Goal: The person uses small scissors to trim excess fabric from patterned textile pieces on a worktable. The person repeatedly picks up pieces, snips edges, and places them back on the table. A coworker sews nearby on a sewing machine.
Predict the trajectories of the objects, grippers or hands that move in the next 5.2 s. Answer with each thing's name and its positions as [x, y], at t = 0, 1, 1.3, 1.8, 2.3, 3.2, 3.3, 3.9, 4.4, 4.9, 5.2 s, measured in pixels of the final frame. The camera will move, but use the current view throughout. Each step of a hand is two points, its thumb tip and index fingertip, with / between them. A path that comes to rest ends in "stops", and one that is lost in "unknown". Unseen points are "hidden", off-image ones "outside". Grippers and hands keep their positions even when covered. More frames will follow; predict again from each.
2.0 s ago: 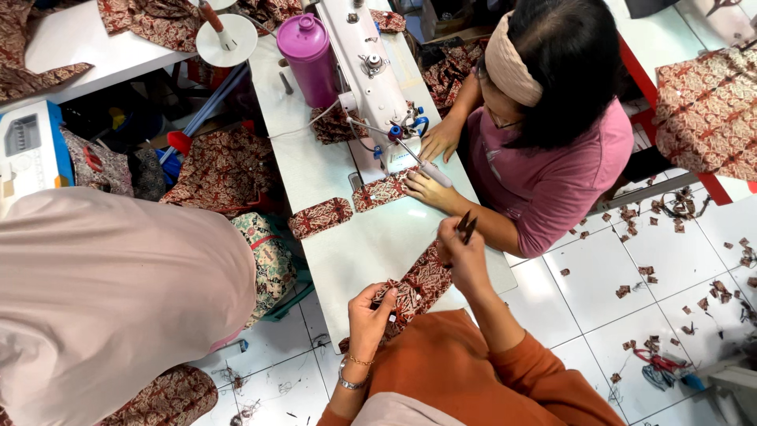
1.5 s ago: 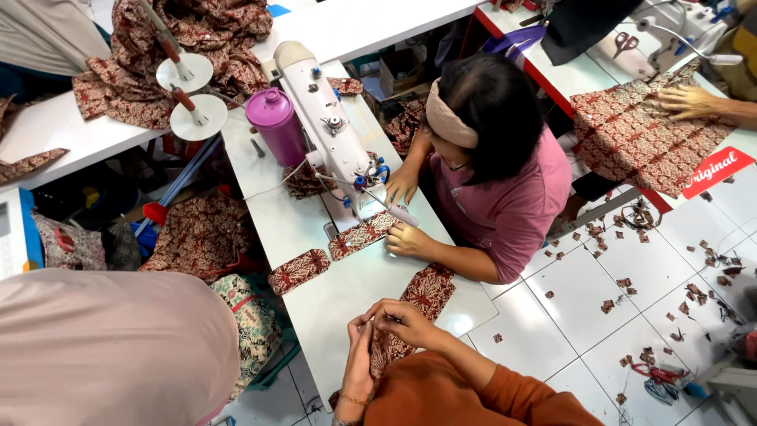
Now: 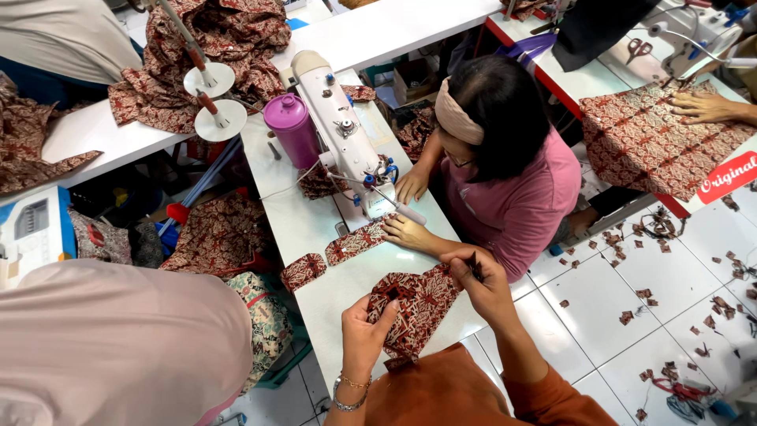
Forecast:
small black thread scissors: [475, 267] [440, 250] [411, 264] [382, 304] [383, 306] [404, 295] [421, 290] [479, 271] [462, 297] [449, 302] [423, 318]
red batik fabric piece: [414, 303] [409, 292] [377, 335] [377, 335] [377, 335] [377, 335] [377, 335] hidden hidden hidden hidden
red batik fabric piece: hidden hidden [367, 332] [355, 295] [358, 285] [363, 292] [374, 294] [453, 270] [438, 308] [438, 292] [438, 292]
red batik fabric piece: hidden hidden hidden hidden hidden hidden hidden [453, 354] [366, 328] [355, 361] [377, 358]
left hand: [395, 303]/[398, 296] [370, 333]/[398, 350] [348, 313]/[371, 300] [354, 303]/[373, 320] [360, 299]/[381, 294] [363, 298]/[381, 277] [376, 298]/[394, 286] [439, 373]/[442, 350] [352, 337]/[360, 329] [346, 359]/[349, 353] [368, 352]/[367, 345]
right hand: [454, 261]/[444, 257] [430, 247]/[438, 242] [405, 277]/[404, 248] [404, 302]/[379, 294] [398, 306]/[383, 293] [399, 311]/[400, 277] [407, 302]/[409, 266] [454, 270]/[457, 270] [442, 293]/[448, 292] [436, 298]/[449, 281] [400, 323]/[395, 316]

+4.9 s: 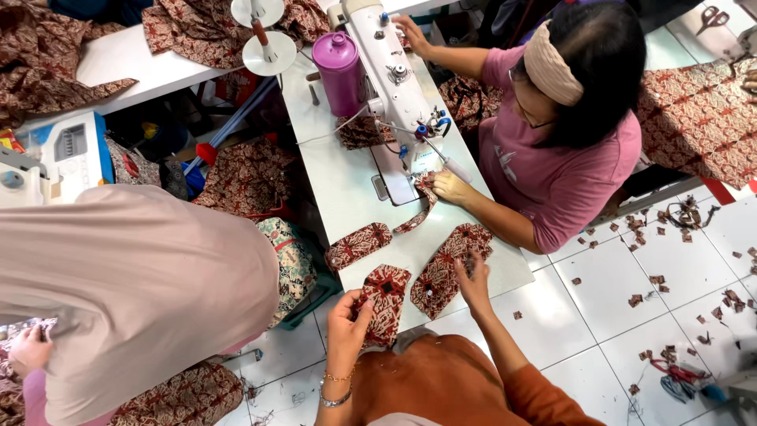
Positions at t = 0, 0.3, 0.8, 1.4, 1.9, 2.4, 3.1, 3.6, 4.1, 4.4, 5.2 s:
small black thread scissors: [470, 265] [450, 272] [461, 247] [451, 265] [476, 226] [454, 266] [445, 211] [431, 263] [411, 275] stops
red batik fabric piece: [383, 303] [406, 302] [433, 279] [430, 288] [447, 272] [445, 272] [419, 239] [444, 216] stops
red batik fabric piece: hidden hidden hidden hidden hidden hidden hidden [372, 264] [388, 271] stops
left hand: [371, 302]/[373, 297] [395, 297]/[394, 290] [421, 268]/[427, 275] [428, 278]/[433, 284] [422, 273]/[420, 266] [422, 279]/[432, 272] [411, 289]/[405, 298] [369, 268]/[384, 264] [375, 264]/[393, 259] [380, 265]/[395, 263] [387, 266]/[402, 268]
right hand: [457, 259]/[472, 245] [428, 274]/[423, 267] [466, 258]/[449, 237] [459, 268]/[445, 261] [469, 237]/[460, 220] [449, 274]/[443, 258] [429, 209]/[436, 214] [426, 274]/[421, 257] [427, 269]/[415, 263] [417, 277]/[409, 266] [418, 280]/[413, 268]

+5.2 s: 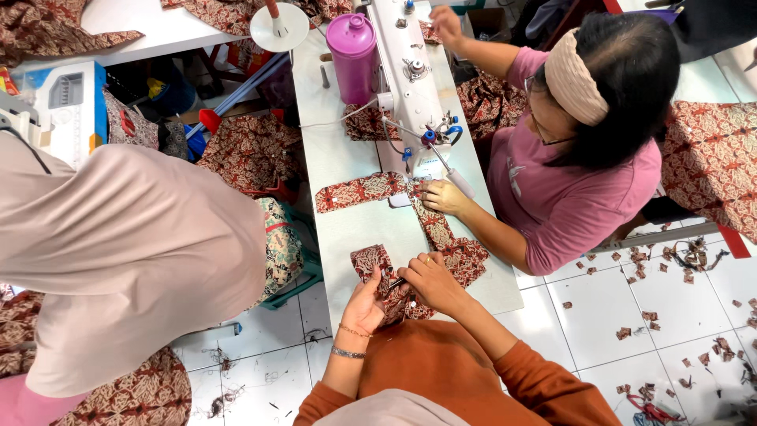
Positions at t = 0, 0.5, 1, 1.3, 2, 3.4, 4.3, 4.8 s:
small black thread scissors: [399, 283] [398, 282] [414, 274] [433, 261] [466, 279] [413, 281] [432, 272] [401, 281]
red batik fabric piece: [377, 272] [380, 279] [376, 273] [400, 291] [453, 270] [455, 255] stops
red batik fabric piece: hidden hidden hidden hidden [403, 307] [406, 303] [403, 299] [384, 302]
left hand: [375, 267]/[390, 271] [379, 272]/[388, 272] [377, 272]/[387, 274] [405, 293]/[403, 272] [392, 305]/[400, 295] [401, 286]/[404, 286] [380, 279]/[391, 278] [373, 291]/[389, 286]
right hand: [404, 287]/[400, 274] [402, 286]/[399, 272] [403, 280]/[403, 266] [416, 264]/[412, 270] [451, 270]/[456, 270] [420, 289]/[410, 271] [412, 271]/[409, 269] [380, 291]/[393, 291]

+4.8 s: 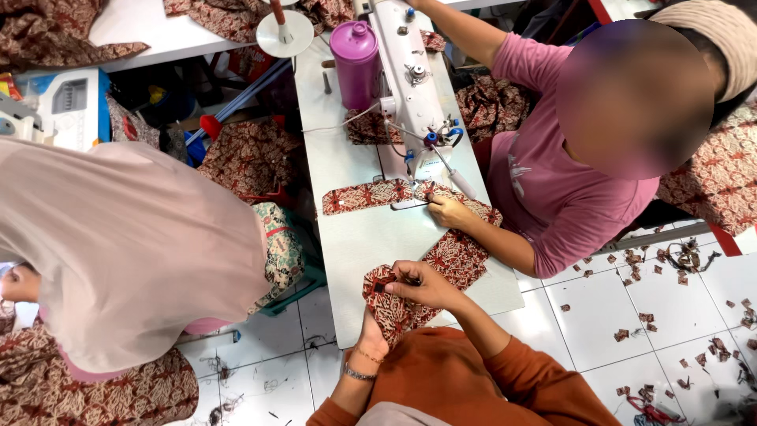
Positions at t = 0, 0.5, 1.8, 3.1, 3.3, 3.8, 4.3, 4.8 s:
small black thread scissors: [408, 280] [447, 277] [410, 265] [466, 275] [476, 297] [559, 282] [471, 267] [424, 267]
red batik fabric piece: [390, 302] [410, 288] [466, 250] [466, 250] [466, 250] [466, 250] hidden hidden
red batik fabric piece: hidden hidden [384, 236] [454, 311] [471, 307] [554, 266] [467, 259] [465, 260]
red batik fabric piece: hidden hidden hidden hidden hidden hidden [427, 239] [367, 269]
left hand: [378, 292]/[394, 286] [398, 330]/[397, 318] [375, 247]/[383, 245] [420, 327]/[415, 322] [423, 293]/[422, 294] [429, 297]/[411, 266] [370, 274]/[372, 268] [318, 274]/[348, 263]
right hand: [388, 290]/[400, 290] [422, 267]/[433, 262] [412, 272]/[405, 248] [450, 294]/[431, 262] [463, 305]/[462, 297] [551, 281]/[557, 267] [475, 273]/[473, 259] [418, 267]/[411, 257]

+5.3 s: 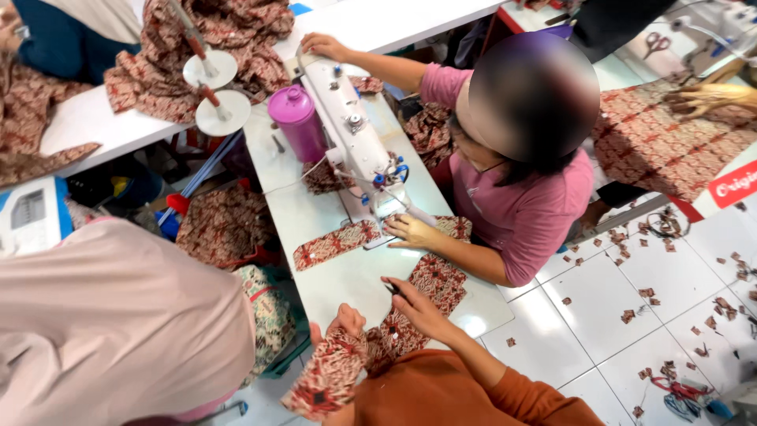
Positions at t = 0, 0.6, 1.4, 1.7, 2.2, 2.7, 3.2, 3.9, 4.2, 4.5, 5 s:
small black thread scissors: [393, 289] [362, 335] [397, 312] [418, 282] [434, 272] [396, 307] [394, 309] [400, 312] [401, 313] [432, 302] [425, 258]
red batik fabric piece: [328, 373] [278, 356] [309, 359] [343, 306] [410, 294] stops
red batik fabric piece: hidden hidden hidden hidden [359, 318] [371, 328] [378, 329] [367, 326] [367, 322] [370, 319] [327, 300]
left hand: [314, 318]/[340, 329] [296, 306]/[307, 339] [290, 308]/[304, 341] [316, 287]/[332, 275] [355, 297]/[349, 285] [381, 316]/[377, 307] [382, 317]/[380, 308] [381, 325]/[380, 319] [383, 323]/[381, 323] [388, 324]/[386, 323] [353, 306]/[343, 287]
right hand: [390, 299]/[380, 278] [368, 340]/[366, 324] [375, 327]/[378, 304] [397, 292]/[402, 286] [430, 285]/[431, 262] [404, 315]/[392, 297] [405, 318]/[395, 299] [404, 320]/[396, 301] [404, 322]/[395, 303] [409, 321]/[404, 289] [418, 269]/[413, 243]

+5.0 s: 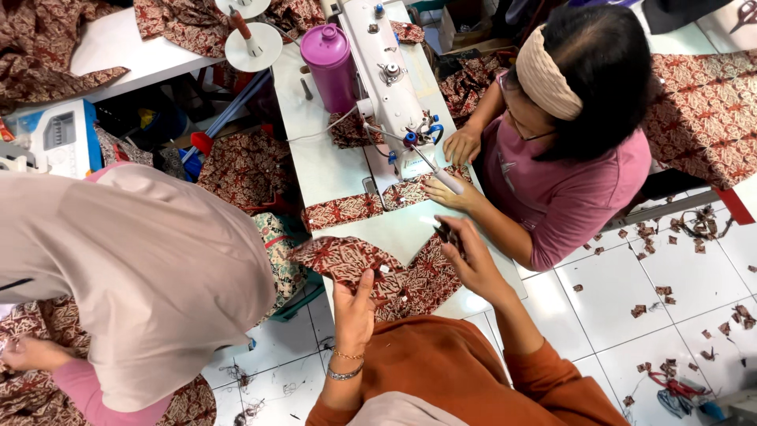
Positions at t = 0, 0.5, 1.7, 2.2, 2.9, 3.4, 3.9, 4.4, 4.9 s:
small black thread scissors: [448, 235] [428, 283] [417, 282] [462, 260] [449, 273] [391, 297] [388, 299] [388, 298] [434, 262]
red batik fabric piece: [349, 265] [363, 265] [401, 273] [445, 263] stops
red batik fabric piece: hidden hidden hidden [373, 280] [351, 267] [351, 240] [354, 240] [350, 238] [402, 279]
left hand: [371, 276]/[362, 256] [386, 285]/[354, 260] [402, 289]/[371, 262] [420, 309]/[410, 285] [350, 275]/[347, 265] [358, 256]/[355, 252] [361, 255]/[359, 252] [354, 252]/[353, 247] [406, 297]/[402, 276]
right hand: [441, 246]/[438, 219] [425, 293]/[421, 272] [426, 290]/[419, 274] [440, 263]/[441, 249] [433, 272]/[438, 254] [400, 302]/[396, 287] [397, 301]/[399, 293] [397, 301]/[397, 292] [409, 279]/[408, 272]

